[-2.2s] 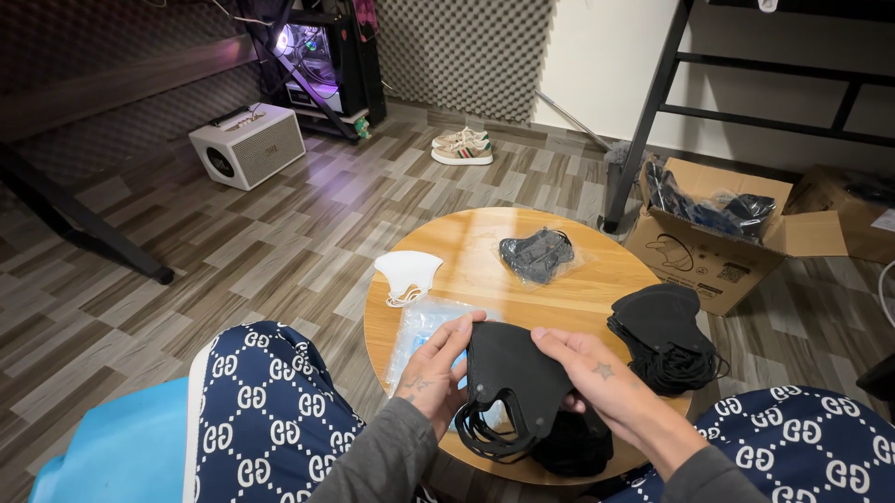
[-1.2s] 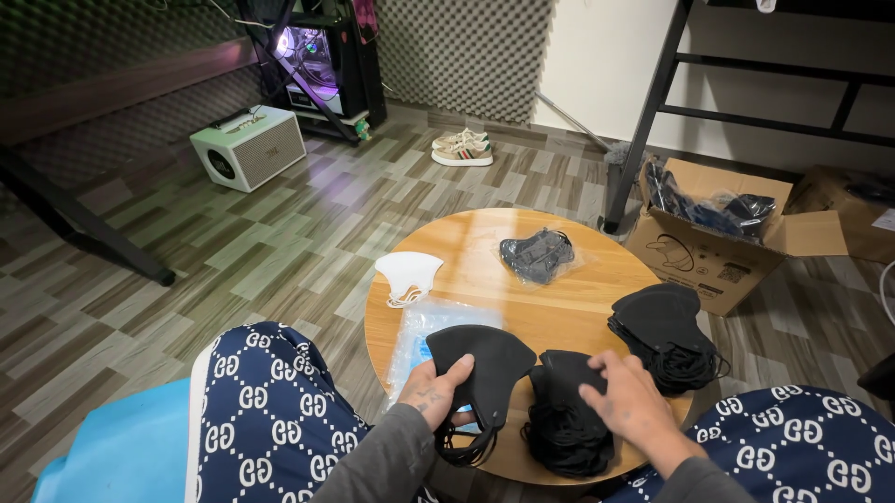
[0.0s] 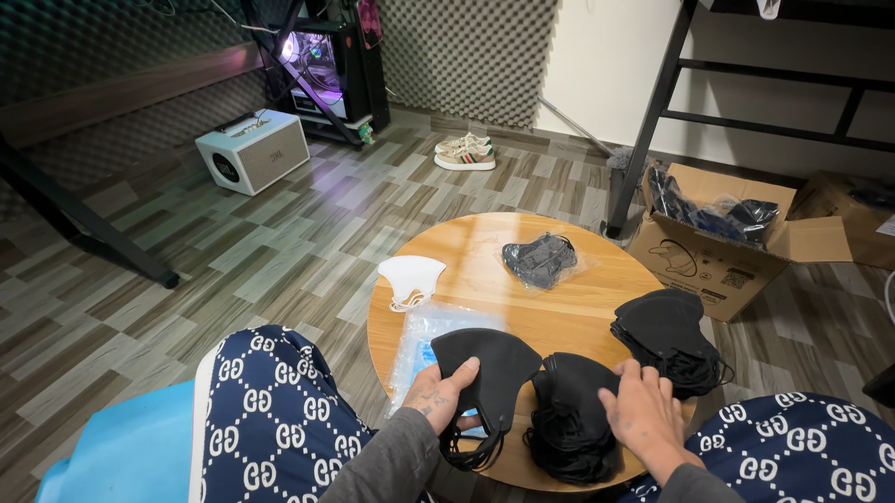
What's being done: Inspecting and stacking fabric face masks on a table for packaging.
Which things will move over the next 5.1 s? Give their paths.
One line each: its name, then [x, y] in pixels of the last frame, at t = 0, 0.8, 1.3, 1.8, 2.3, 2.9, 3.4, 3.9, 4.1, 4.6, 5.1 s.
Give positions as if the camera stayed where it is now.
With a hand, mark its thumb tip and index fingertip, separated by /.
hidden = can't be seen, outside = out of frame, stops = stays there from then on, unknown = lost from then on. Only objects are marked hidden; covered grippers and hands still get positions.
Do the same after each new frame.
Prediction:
stack of black face masks: [487, 374] [487, 373] [479, 373] [481, 373] [489, 378] [503, 382] [496, 382] [488, 383] [471, 378] stops
black face mask: [579, 386] [596, 369] [600, 360] [507, 382] [499, 379] hidden hidden hidden hidden hidden hidden
left hand: [476, 358]/[477, 365] [475, 358]/[478, 364] [469, 357]/[471, 364] [481, 369]/[490, 365] [488, 361]/[495, 368] [473, 331]/[491, 339] [440, 315]/[478, 314] [477, 358]/[480, 371] [458, 354]/[456, 367] stops
right hand: [599, 390]/[617, 373] [616, 377]/[629, 364] [629, 352]/[627, 337] [528, 359]/[523, 363] [525, 351]/[535, 352] [521, 337]/[510, 353] [515, 339]/[507, 371] [542, 350]/[536, 352] [575, 376]/[581, 357] [582, 406]/[601, 365] [604, 373]/[609, 374]

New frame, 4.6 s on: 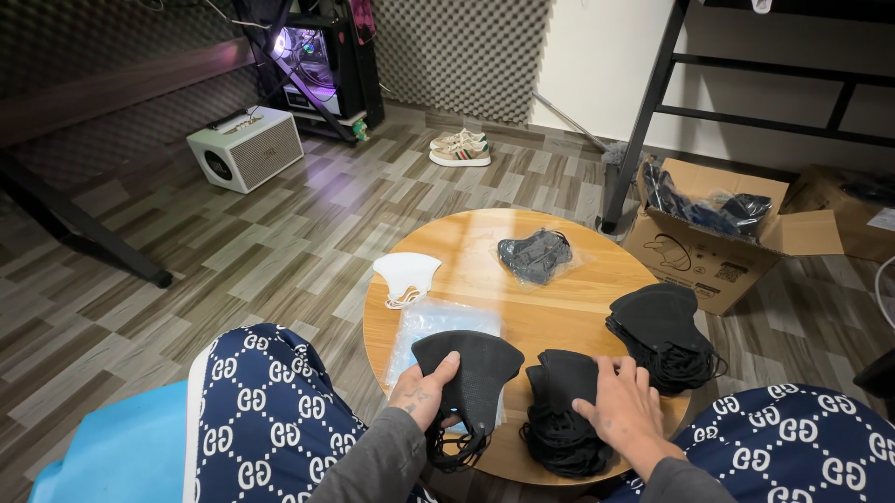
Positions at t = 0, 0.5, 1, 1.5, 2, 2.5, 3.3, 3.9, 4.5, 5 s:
stack of black face masks: [468, 376] [470, 374] [473, 372] [488, 379] [499, 379] [503, 382] [471, 369] [470, 369] [472, 367] [485, 369]
black face mask: [568, 380] [576, 386] [583, 385] [501, 378] hidden hidden hidden hidden hidden hidden
black face mask: hidden hidden hidden hidden hidden hidden [571, 381] [571, 381] [583, 381] [508, 373]
left hand: [455, 351]/[455, 369] [458, 350]/[456, 368] [461, 348]/[467, 359] [487, 364]/[495, 363] [472, 333]/[493, 351] [456, 320]/[479, 314] [461, 350]/[462, 354] [459, 350]/[460, 357] [461, 349]/[461, 354] [488, 358]/[492, 353]
right hand: [577, 401]/[596, 360] [599, 368]/[604, 368] [586, 340]/[582, 357] [507, 341]/[517, 339] [514, 333]/[510, 333] [519, 332]/[505, 362] [569, 370]/[578, 355] [582, 403]/[606, 362] [605, 361]/[604, 360] [522, 345]/[529, 346]

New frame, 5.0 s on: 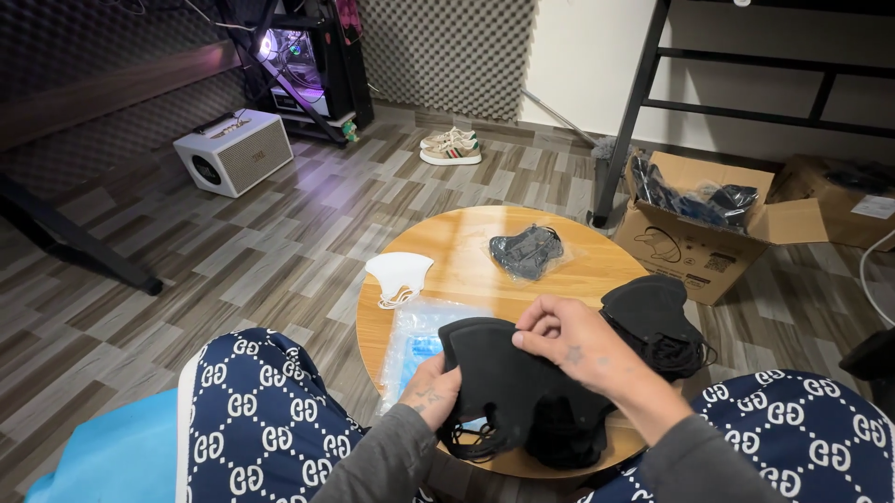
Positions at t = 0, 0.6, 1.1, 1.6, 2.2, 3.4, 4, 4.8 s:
stack of black face masks: [478, 366] [497, 376] [458, 355] [458, 352] [458, 352] [456, 354] [454, 366] [450, 369]
left hand: [481, 354]/[485, 349] [475, 335]/[492, 354] [439, 331]/[439, 340] [439, 328]/[440, 335] [438, 327]/[442, 334] [437, 329]/[441, 335] [432, 341]/[433, 347] [431, 345]/[436, 352]

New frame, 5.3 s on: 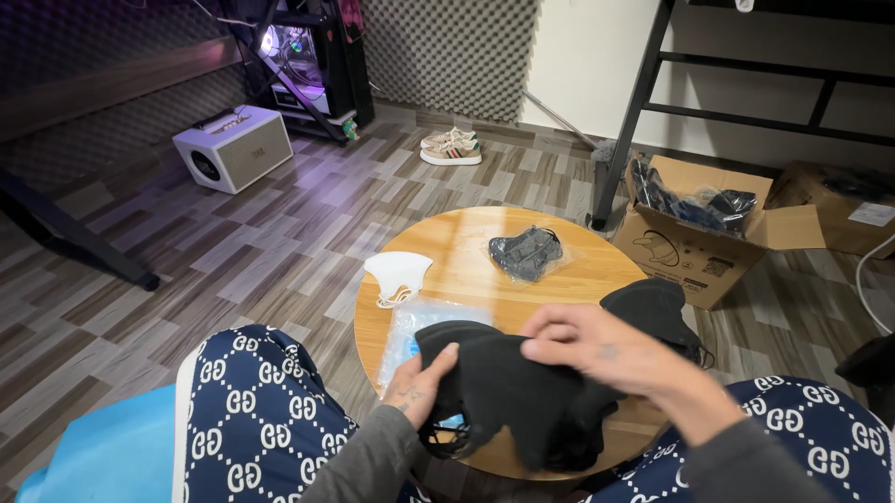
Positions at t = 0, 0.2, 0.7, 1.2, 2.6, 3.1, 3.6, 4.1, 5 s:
stack of black face masks: [450, 356] [463, 357] [494, 370] [498, 374] [462, 368] [461, 368] [462, 368] [461, 365] [495, 375]
black face mask: [520, 386] [502, 376] [498, 371] hidden hidden hidden hidden hidden hidden
black face mask: hidden hidden hidden hidden [558, 375] [558, 375] [565, 375] [583, 380] [502, 376]
left hand: [453, 344]/[455, 347] [468, 344]/[474, 340] [463, 325]/[485, 334] [452, 319]/[467, 310] [452, 357]/[448, 355] [453, 355]/[450, 354] [454, 356]/[451, 354] [454, 352]/[449, 349] [472, 339]/[488, 346]
right hand: [525, 346]/[525, 349] [500, 337]/[509, 332] [505, 332]/[499, 329] [511, 332]/[500, 354] [571, 384]/[584, 358] [573, 382]/[585, 356] [575, 377]/[591, 352] [577, 346]/[569, 366] [505, 333]/[502, 327]

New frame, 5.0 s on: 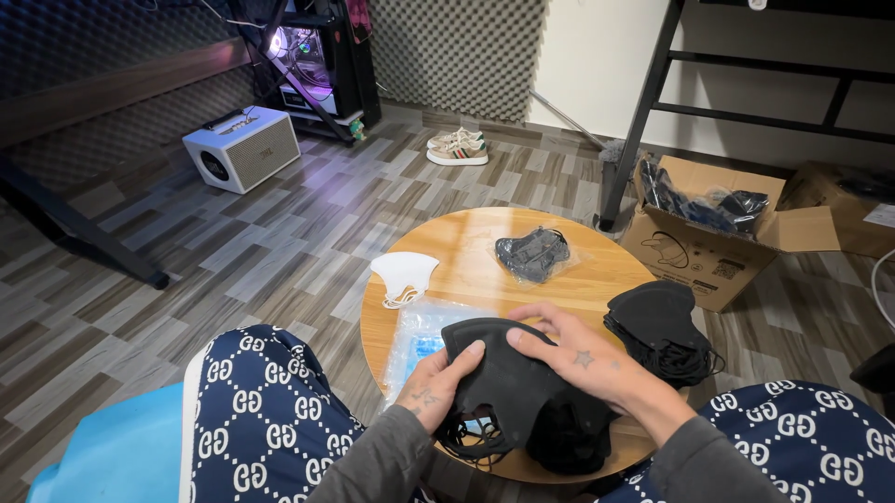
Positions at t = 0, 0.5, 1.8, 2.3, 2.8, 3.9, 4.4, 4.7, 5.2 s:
stack of black face masks: [501, 374] [508, 376] [472, 371] [473, 371] [473, 369] [491, 374] [503, 372] [503, 376] [504, 385]
black face mask: hidden hidden [564, 374] [564, 374] [573, 378] [497, 370] hidden hidden hidden
left hand: [478, 339]/[494, 346] [450, 315]/[473, 305] [461, 363]/[459, 361] [462, 363]/[460, 362] [464, 360]/[461, 360] [485, 355]/[492, 357] [481, 343]/[496, 345] [450, 318]/[473, 311] [485, 348]/[481, 327]
right hand: [511, 333]/[508, 326] [523, 327]/[512, 349] [575, 378]/[588, 349] [576, 376]/[589, 350] [584, 350]/[593, 349] [493, 328]/[501, 331] [510, 320]/[515, 343] [516, 323]/[509, 357] [517, 327]/[502, 354]

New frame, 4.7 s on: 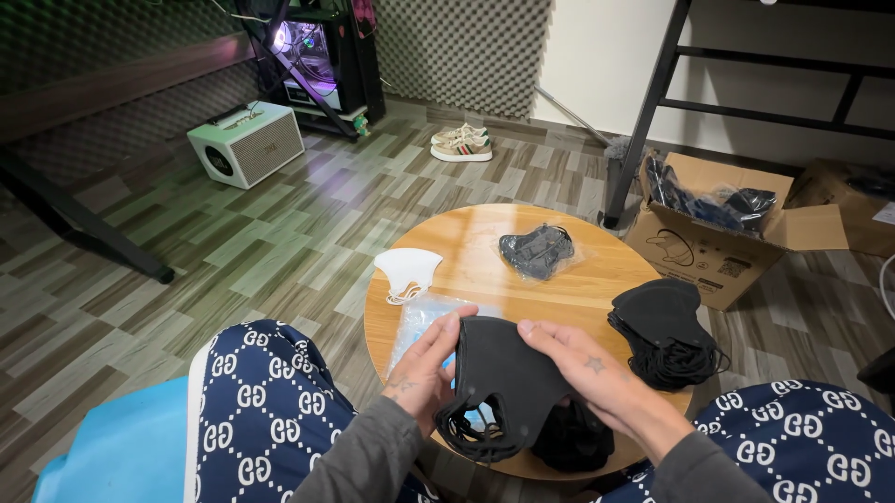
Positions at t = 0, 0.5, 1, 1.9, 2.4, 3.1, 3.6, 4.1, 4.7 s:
stack of black face masks: [506, 373] [507, 382] [549, 369] [554, 374] [552, 364] [535, 365] [569, 301] [542, 284] [524, 332]
clear plastic bag with blue print: [417, 328] [417, 328] [417, 328] [460, 359] [461, 345] [505, 315] [488, 355] [471, 354] [501, 341]
left hand: [453, 315]/[476, 308] [489, 346]/[484, 325] [454, 353]/[444, 353] [420, 375]/[394, 368] [421, 342]/[421, 319] [471, 303]/[469, 302] [482, 323]/[472, 322] [490, 330]/[478, 315] [500, 332]/[493, 308]
right hand: [519, 320]/[513, 355] [521, 324]/[505, 351] [562, 352]/[562, 361] [571, 357]/[557, 365] [570, 349]/[565, 365] [551, 353]/[538, 362] [575, 297]/[575, 295] [550, 277]/[545, 264] [516, 323]/[519, 319]

